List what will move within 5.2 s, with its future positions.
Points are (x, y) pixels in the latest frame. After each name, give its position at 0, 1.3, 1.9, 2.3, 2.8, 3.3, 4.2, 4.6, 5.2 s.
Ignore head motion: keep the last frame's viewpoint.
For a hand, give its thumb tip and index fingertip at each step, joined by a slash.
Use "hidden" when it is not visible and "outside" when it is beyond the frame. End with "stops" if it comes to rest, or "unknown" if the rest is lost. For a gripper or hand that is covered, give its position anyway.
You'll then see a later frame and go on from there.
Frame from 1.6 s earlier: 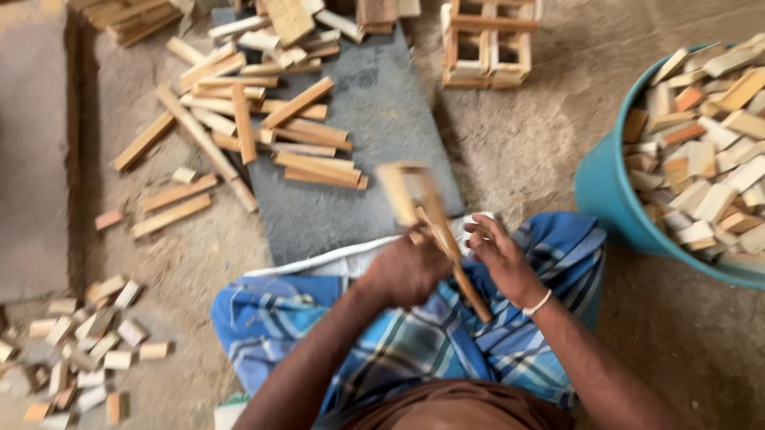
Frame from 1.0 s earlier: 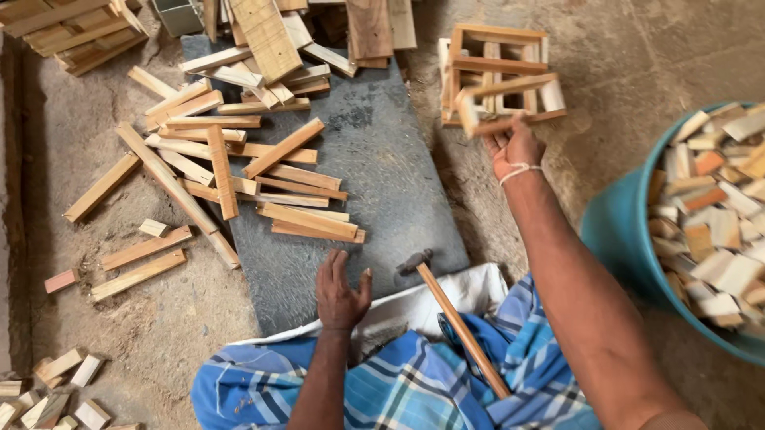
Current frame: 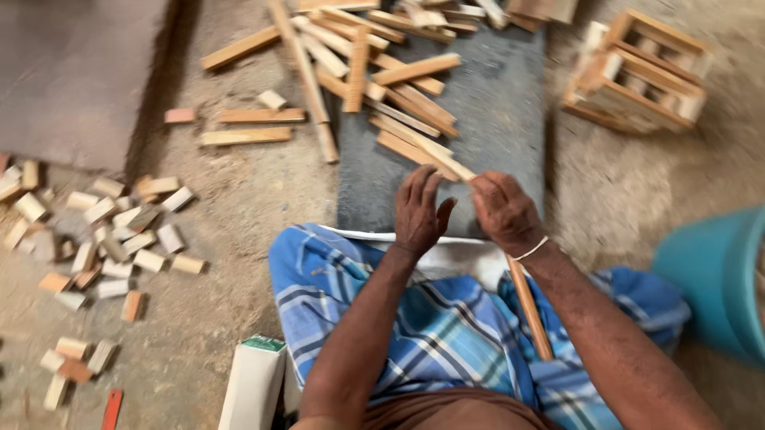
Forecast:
wooden-handled hammer: (526, 299) (526, 299) (526, 299) (526, 299) (526, 299) (526, 299) (526, 299) (526, 299) (511, 241)
pale wooden slat: (433, 152) (361, 208) (350, 203) (357, 207) (376, 217) (384, 226) (378, 206) stops
small wooden block: hidden hidden (435, 212) (430, 201) (460, 242) (507, 267) (420, 216) hidden hidden
left hand: (451, 201)/(439, 180) (303, 178)/(344, 162) (298, 184)/(332, 172) (305, 184)/(341, 177) (325, 185)/(367, 181) (342, 182)/(384, 183) (426, 222)/(424, 192) (420, 220)/(417, 202) (420, 214)/(418, 201)

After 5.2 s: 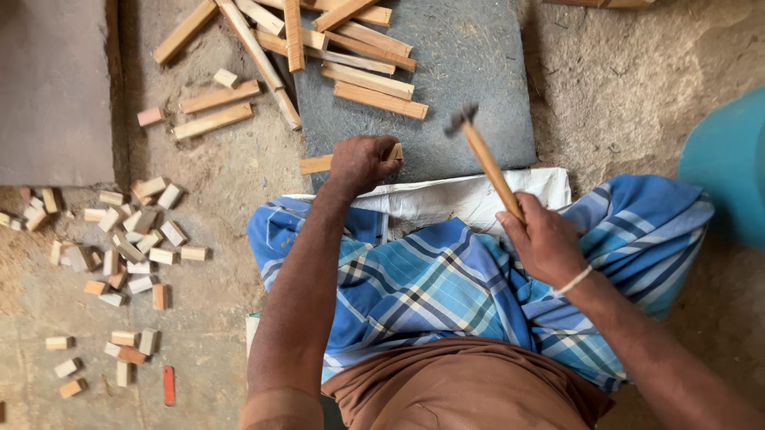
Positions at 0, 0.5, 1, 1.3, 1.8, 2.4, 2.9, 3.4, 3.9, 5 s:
wooden-handled hammer: (491, 171) (458, 168) (465, 182) (490, 207) (490, 207) (490, 207) (490, 207) (493, 200) (494, 170) (480, 188)
pale wooden slat: (350, 159) (352, 159) (351, 157) (354, 140) (359, 140) (335, 128) (345, 157) (353, 160) (352, 157) (356, 147)
small wooden block: hidden hidden hidden (312, 151) (328, 156) (352, 164) hidden hidden hidden (318, 142)
small pale wooden block: hidden hidden hidden hidden outside (415, 157) (403, 155) hidden hidden (402, 120)
left hand: (399, 162)/(396, 149) (401, 159)/(398, 147) (385, 155)/(383, 141) (326, 139)/(310, 134) (399, 160)/(390, 128) (352, 115)/(331, 87) (408, 166)/(402, 136) (403, 168)/(398, 149) (400, 165)/(396, 147) (405, 157)/(400, 140)
right hand: (505, 218)/(515, 209) (482, 211)/(498, 196) (479, 226)/(485, 221) (687, 186)/(687, 165) outside (415, 152)/(430, 143) (415, 160)/(404, 142) (477, 211)/(495, 172) (498, 215)/(503, 218) (499, 222)/(508, 217)

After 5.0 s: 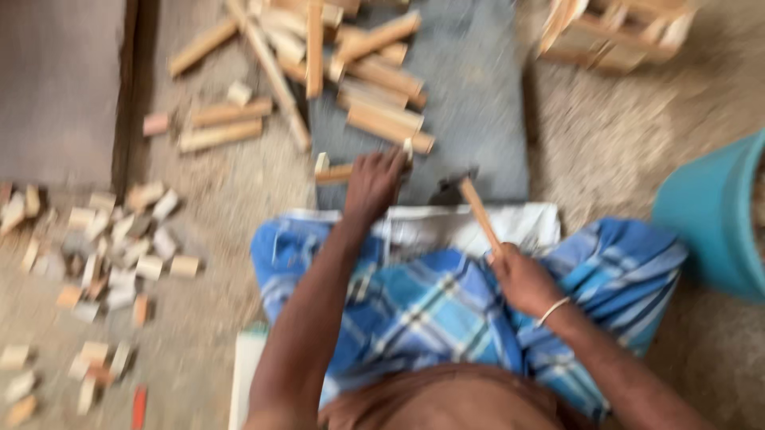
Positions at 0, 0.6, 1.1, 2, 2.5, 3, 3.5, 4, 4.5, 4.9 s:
wooden-handled hammer: (483, 221) (510, 240) (556, 272) (556, 272) (556, 272) (496, 227) (502, 225) (507, 230) (528, 201) (508, 217)
pale wooden slat: (361, 172) (358, 188) (360, 181) (362, 178) (366, 183) (366, 183) hidden hidden hidden hidden
small wooden block: (323, 164) (321, 172) (319, 179) hidden hidden hidden hidden hidden hidden hidden
small pale wooden block: (406, 150) (402, 185) (405, 175) (399, 171) (412, 176) hidden hidden hidden hidden hidden
orange-brown wooden slat: (390, 129) (392, 132) (516, 195) (520, 194) (472, 236) (413, 189) (369, 176) stops
left hand: (406, 185)/(402, 169) (388, 195)/(390, 179) (390, 188)/(388, 163) (385, 196)/(380, 167) (442, 231)/(445, 209) (406, 157)/(404, 157) (415, 186)/(410, 160) (415, 185)/(409, 165) (412, 184)/(408, 166) (412, 179)/(405, 167)
right hand: (492, 253)/(499, 249) (425, 155)/(432, 143) (518, 222)/(533, 203) (513, 216)/(531, 198) (467, 254)/(476, 227) (490, 247)/(499, 216) (479, 240)/(474, 230) (477, 243)/(468, 233) (493, 244)/(492, 231) (493, 242)/(507, 226)

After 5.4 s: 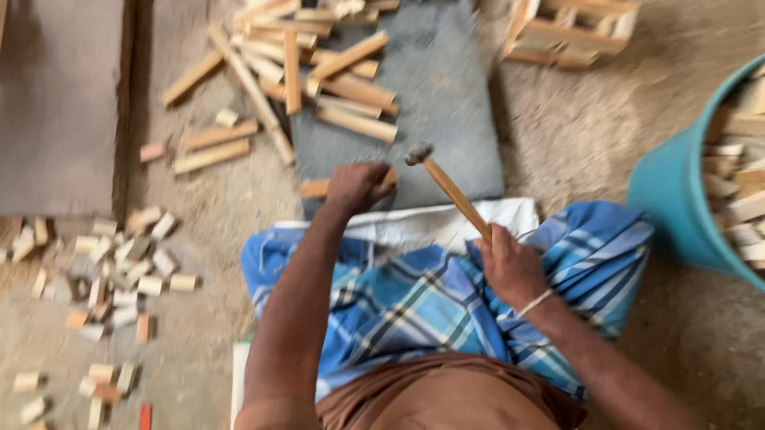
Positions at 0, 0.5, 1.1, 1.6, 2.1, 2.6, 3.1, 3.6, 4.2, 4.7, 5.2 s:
wooden-handled hammer: (457, 199) (488, 210) (481, 211) (482, 208) (481, 190) (472, 206) (453, 205) (436, 193) (452, 184) (470, 243) (470, 243)
pale wooden slat: hidden (327, 151) hidden hidden hidden hidden hidden hidden hidden (417, 166) (553, 105)
orange-brown wooden slat: (348, 183) (348, 168) (345, 180) (376, 163) (384, 163) (345, 181) (341, 181) (341, 180) (340, 181) (394, 173) (512, 103)
left hand: (389, 187)/(384, 174) (341, 143)/(317, 125) (371, 178)/(351, 153) (390, 168)/(374, 145) (399, 163)/(388, 143) (394, 185)/(387, 166) (388, 190)/(383, 177) (387, 186)/(383, 173) (391, 191)/(381, 179) (433, 218)/(442, 208) (398, 187)/(378, 160)
right hand: (477, 244)/(488, 237) (461, 241)/(467, 245) (460, 239)/(466, 245) (471, 246)/(474, 252) (481, 239)/(481, 237) (477, 250)/(475, 251) (469, 246)/(474, 245) (466, 231)/(479, 221) (473, 244)/(482, 239) (476, 223)/(471, 212) (533, 147)/(534, 149)

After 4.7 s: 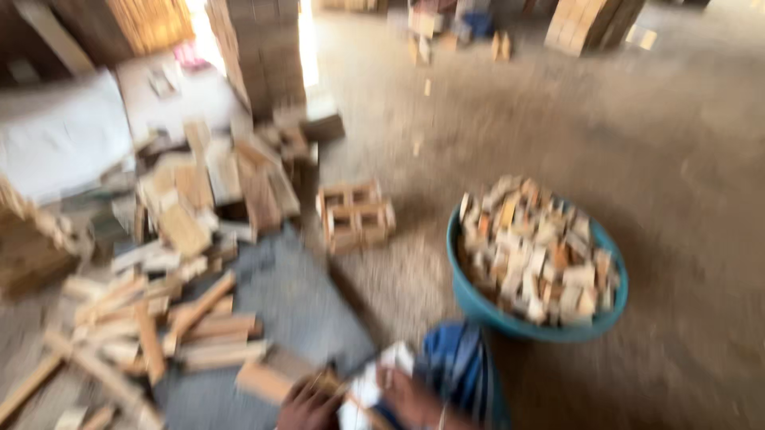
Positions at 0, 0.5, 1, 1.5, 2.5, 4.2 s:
pale wooden slat: (290, 368) (373, 274) (346, 197) (349, 209) stops
small wooden block: hidden (370, 322) (354, 228) (345, 226) stops
orange-brown wooden slat: (273, 385) (347, 284) (328, 205) (326, 213) stops
light wooden slat: (225, 354) (225, 354) (225, 354) (215, 356) (219, 422) outside
left hand: (332, 407)/(336, 392) (289, 394)/(260, 377) (296, 393)/(260, 384) (265, 376)/(263, 349) (197, 429)/outside (195, 427)/outside
right hand: (371, 390)/(364, 381) (383, 304)/(386, 305) (354, 211)/(360, 210) outside/(399, 414) (506, 244)/(506, 227) unknown

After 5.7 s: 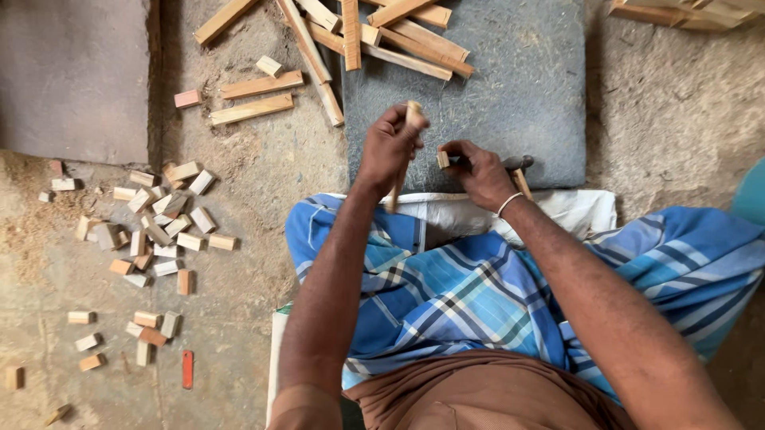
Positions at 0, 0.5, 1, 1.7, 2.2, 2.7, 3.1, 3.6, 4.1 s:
wooden-handled hammer: (526, 193) (526, 193) (526, 193) (547, 177) (569, 183) (530, 222) (532, 232) stops
light wooden slat: (403, 155) (423, 132) (389, 167) (391, 166) (391, 166) (386, 148) (389, 149) (395, 154) (378, 159)
small cream wooden block: hidden hidden hidden hidden hidden hidden hidden outside (453, 145)
left hand: (423, 122)/(421, 113) (439, 136)/(430, 114) (440, 172)/(438, 155) (440, 168)/(439, 148) (440, 164)/(438, 149) (367, 130)/(348, 99) (368, 142)/(343, 129) (445, 164)/(441, 142) (426, 151)/(415, 117)
right hand: (451, 169)/(442, 150) (449, 169)/(443, 149) (474, 192)/(477, 160) (549, 245)/(554, 231) (541, 230)/(555, 220) (554, 248)/(564, 231) outside outside (456, 140)/(458, 136)

